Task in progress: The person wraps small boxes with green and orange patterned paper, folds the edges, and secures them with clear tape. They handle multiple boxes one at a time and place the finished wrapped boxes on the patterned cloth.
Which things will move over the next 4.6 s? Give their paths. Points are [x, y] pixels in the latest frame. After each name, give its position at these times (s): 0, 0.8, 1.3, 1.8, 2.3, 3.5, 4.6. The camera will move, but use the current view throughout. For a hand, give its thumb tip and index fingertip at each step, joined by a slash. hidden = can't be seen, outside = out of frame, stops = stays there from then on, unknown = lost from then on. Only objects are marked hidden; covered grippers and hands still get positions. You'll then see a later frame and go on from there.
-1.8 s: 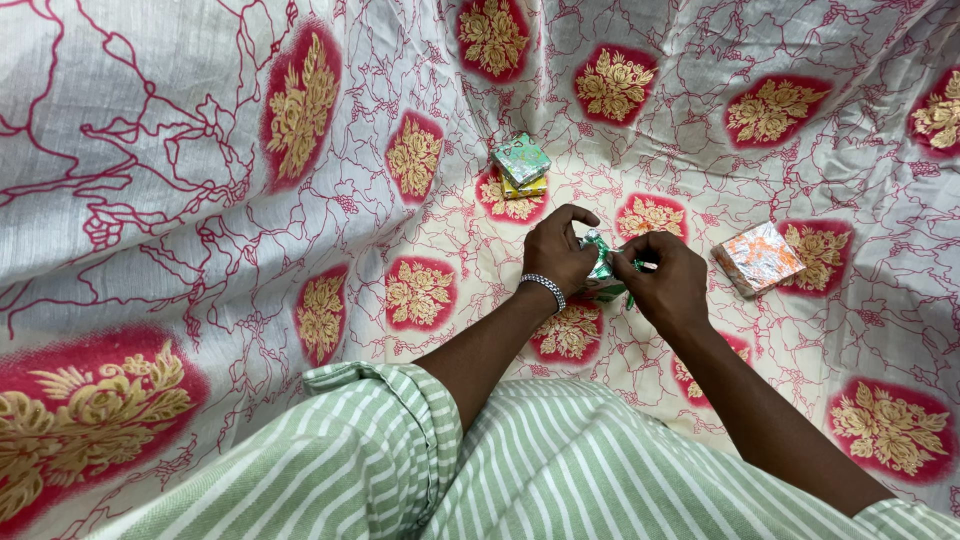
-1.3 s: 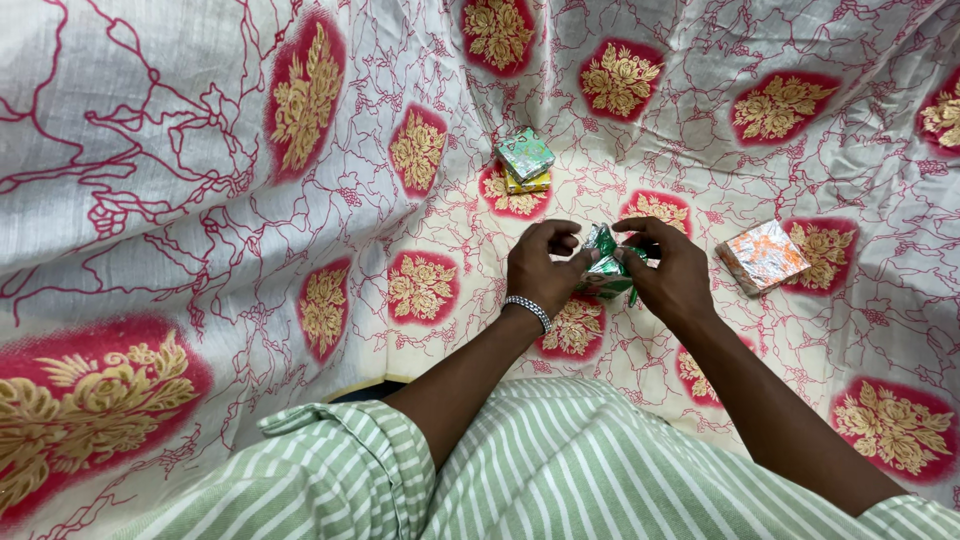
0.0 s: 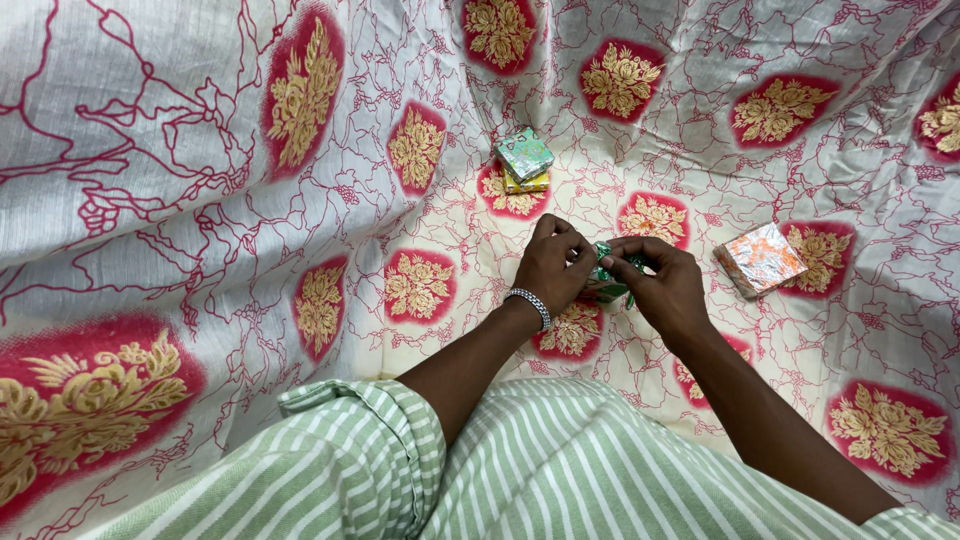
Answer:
left hand: [593, 252]/[586, 253] [595, 258]/[583, 256] [602, 255]/[579, 254] [599, 256]/[577, 256] [597, 260]/[599, 241] [598, 293]/[633, 258] [604, 300]/[633, 254]
right hand: [608, 264]/[609, 255] [617, 282]/[617, 264] [622, 272]/[621, 268] [624, 274]/[659, 258] [631, 274]/[653, 276] [657, 274]/[649, 265] [687, 279]/[658, 264]

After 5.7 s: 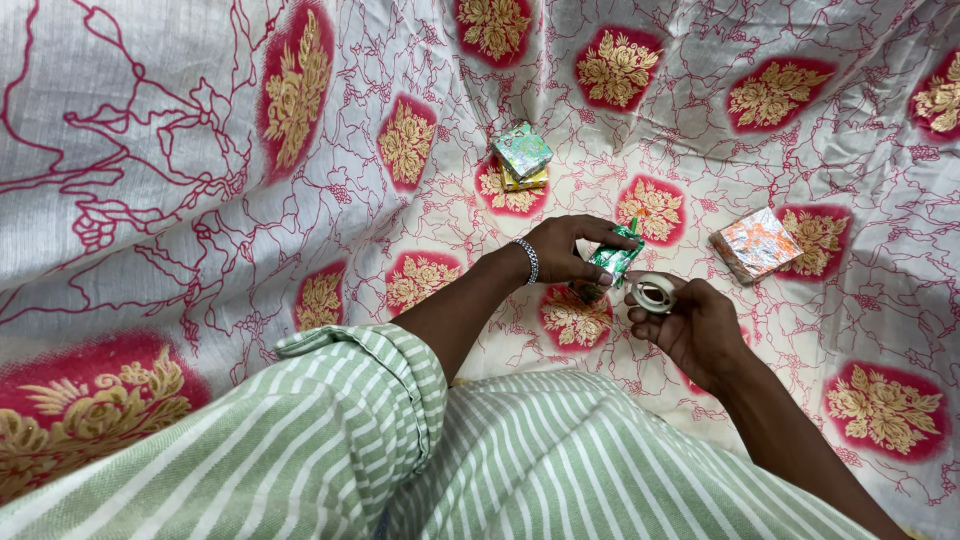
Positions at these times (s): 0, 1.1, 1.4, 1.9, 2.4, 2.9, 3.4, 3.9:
roll of clear tape: [653, 294] [662, 263] [656, 260] [654, 263] [626, 298] [622, 303] [627, 268] [621, 266]
left hand: [606, 288]/[635, 241] [580, 273]/[628, 255] [587, 277]/[632, 249] [587, 249]/[594, 236] [586, 237]/[578, 230] [602, 262]/[608, 245] [600, 272]/[590, 246] [604, 268]/[593, 242]
right hand: [674, 287]/[633, 278] [633, 275]/[631, 262] [624, 272]/[627, 259] [626, 270]/[626, 266] [607, 265]/[609, 275] [629, 277]/[614, 280] [622, 256]/[603, 248] [614, 252]/[591, 249]

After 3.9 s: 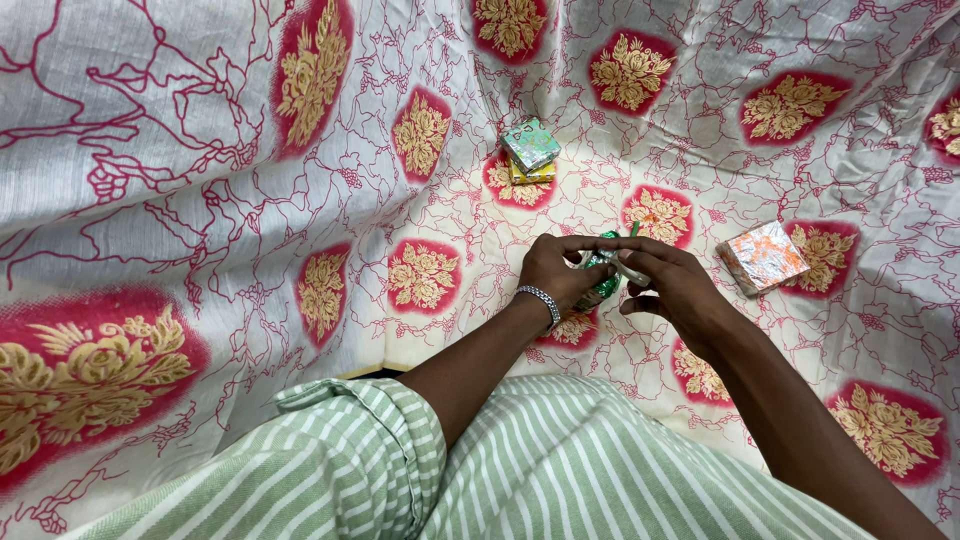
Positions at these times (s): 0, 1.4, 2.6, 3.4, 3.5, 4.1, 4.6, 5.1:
roll of clear tape: [630, 270] [659, 265] [634, 265] [650, 277] [649, 279] [643, 292] [633, 288] [633, 281]
left hand: [612, 272]/[602, 246] [601, 269]/[611, 245] [616, 259]/[603, 266] [606, 249]/[587, 265] [606, 251]/[580, 261] [593, 254]/[591, 253] [605, 307]/[591, 260] [594, 292]/[593, 252]
right hand: [625, 255]/[601, 251] [664, 245]/[653, 252] [644, 259]/[650, 256] [624, 268]/[639, 264] [623, 264]/[637, 264] [637, 261]/[622, 267] [631, 259]/[617, 266] [641, 265]/[625, 271]

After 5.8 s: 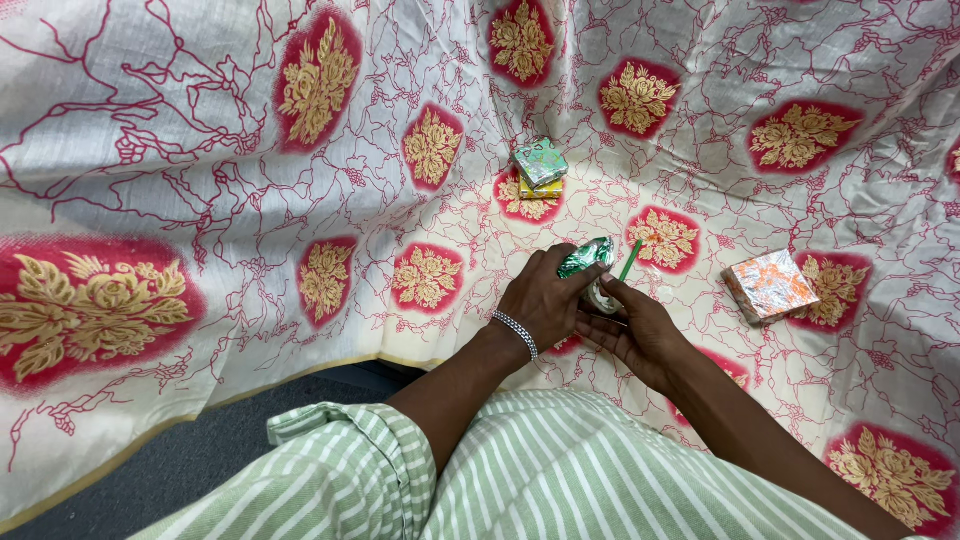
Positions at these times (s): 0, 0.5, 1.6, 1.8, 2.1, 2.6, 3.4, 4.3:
green foil-wrapped box: [586, 262] [605, 234] [596, 265] [600, 267] [598, 270] [586, 269] [577, 273] [564, 276]
roll of clear tape: [605, 295] [575, 208] [571, 258] [583, 260] [580, 264] hidden hidden hidden
left hand: [574, 292]/[601, 267] [598, 242]/[561, 226] [582, 261]/[563, 255] [581, 259]/[575, 261] [578, 262]/[573, 269] [585, 261]/[570, 264] [593, 272]/[565, 271] [571, 276]/[551, 270]
right hand: [608, 276]/[585, 289] [615, 246]/[595, 261] [593, 259]/[609, 243] [598, 260]/[605, 249] [596, 264]/[607, 257] [591, 262]/[595, 250] [592, 275]/[597, 259] [628, 280]/[639, 275]

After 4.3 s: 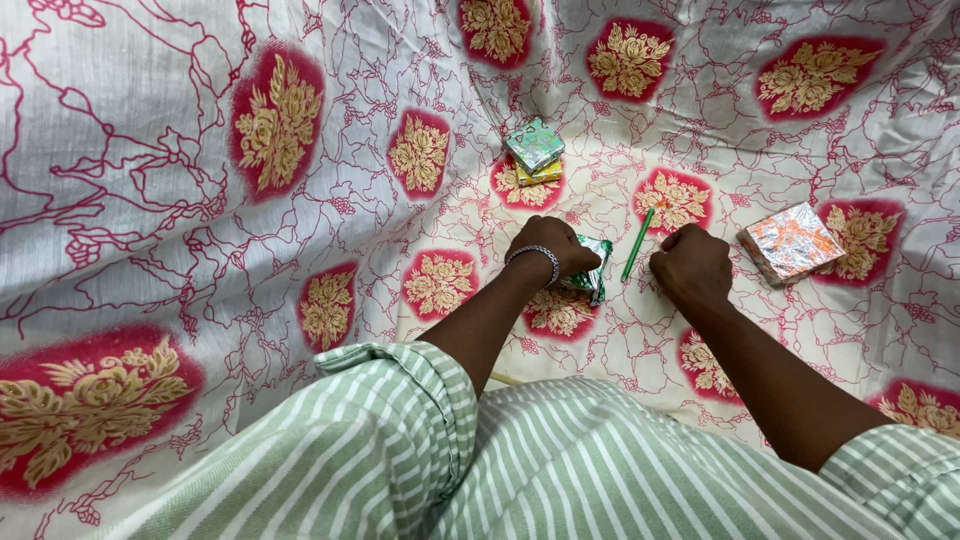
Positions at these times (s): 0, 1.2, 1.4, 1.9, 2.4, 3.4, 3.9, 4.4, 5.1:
green foil-wrapped box: [586, 266] [585, 260] [586, 258] [586, 255] [583, 258] [586, 257] [562, 251] [593, 262] [626, 250]
roll of clear tape: hidden hidden hidden hidden hidden hidden [659, 254] [681, 287] hidden
green pen: [638, 245] [644, 265] [645, 266] [634, 260] [624, 261] [659, 258] [662, 265] stops
left hand: [594, 264]/[572, 259] [593, 260]/[568, 261] [593, 257]/[572, 259] [596, 261]/[572, 262] [595, 239]/[584, 246] [604, 219]/[579, 232] [642, 259]/[658, 240] [591, 289]/[594, 231] [600, 275]/[595, 212]
right hand: [657, 257]/[669, 248] [621, 263]/[633, 255] [621, 265]/[626, 258] [609, 267]/[614, 262] [601, 268]/[608, 261] [647, 269]/[680, 246] [652, 274]/[650, 258] [682, 299]/[699, 269] [648, 262]/[649, 239]

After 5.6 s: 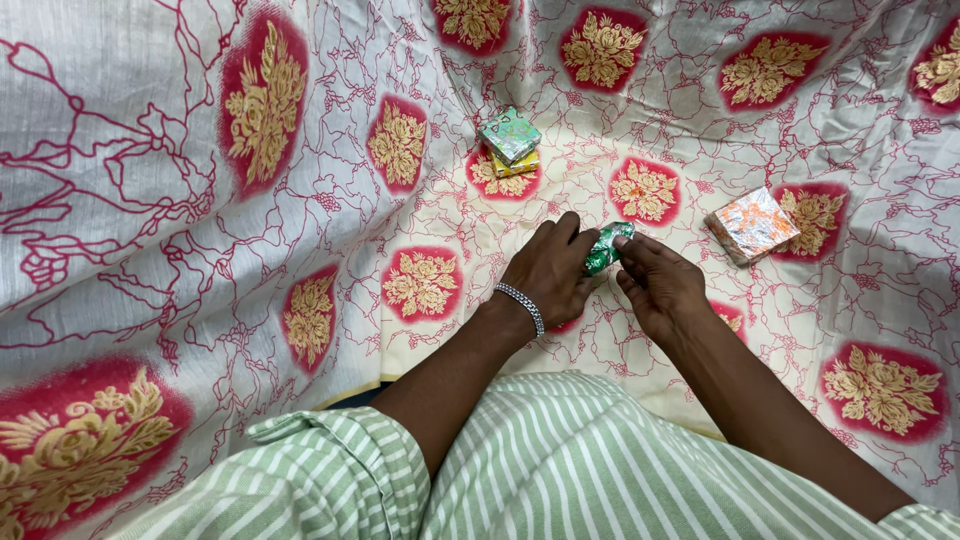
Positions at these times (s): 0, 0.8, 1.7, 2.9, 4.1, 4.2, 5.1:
green foil-wrapped box: [603, 251] [591, 276] [590, 278] [563, 240] [559, 264] [559, 270] [569, 271]
roll of clear tape: hidden hidden hidden [659, 261] [589, 226] [586, 227] [598, 252]
left hand: [593, 283]/[592, 241] [605, 249]/[603, 235] [578, 310]/[597, 244] [571, 268]/[554, 223] [551, 242]/[546, 213] [548, 241]/[547, 210] [562, 232]/[552, 223]
right hand: [626, 242]/[629, 237] [620, 256]/[619, 242] [627, 289]/[606, 255] [648, 269]/[671, 262] [605, 230]/[604, 214] [603, 228]/[599, 216] [607, 240]/[579, 234]

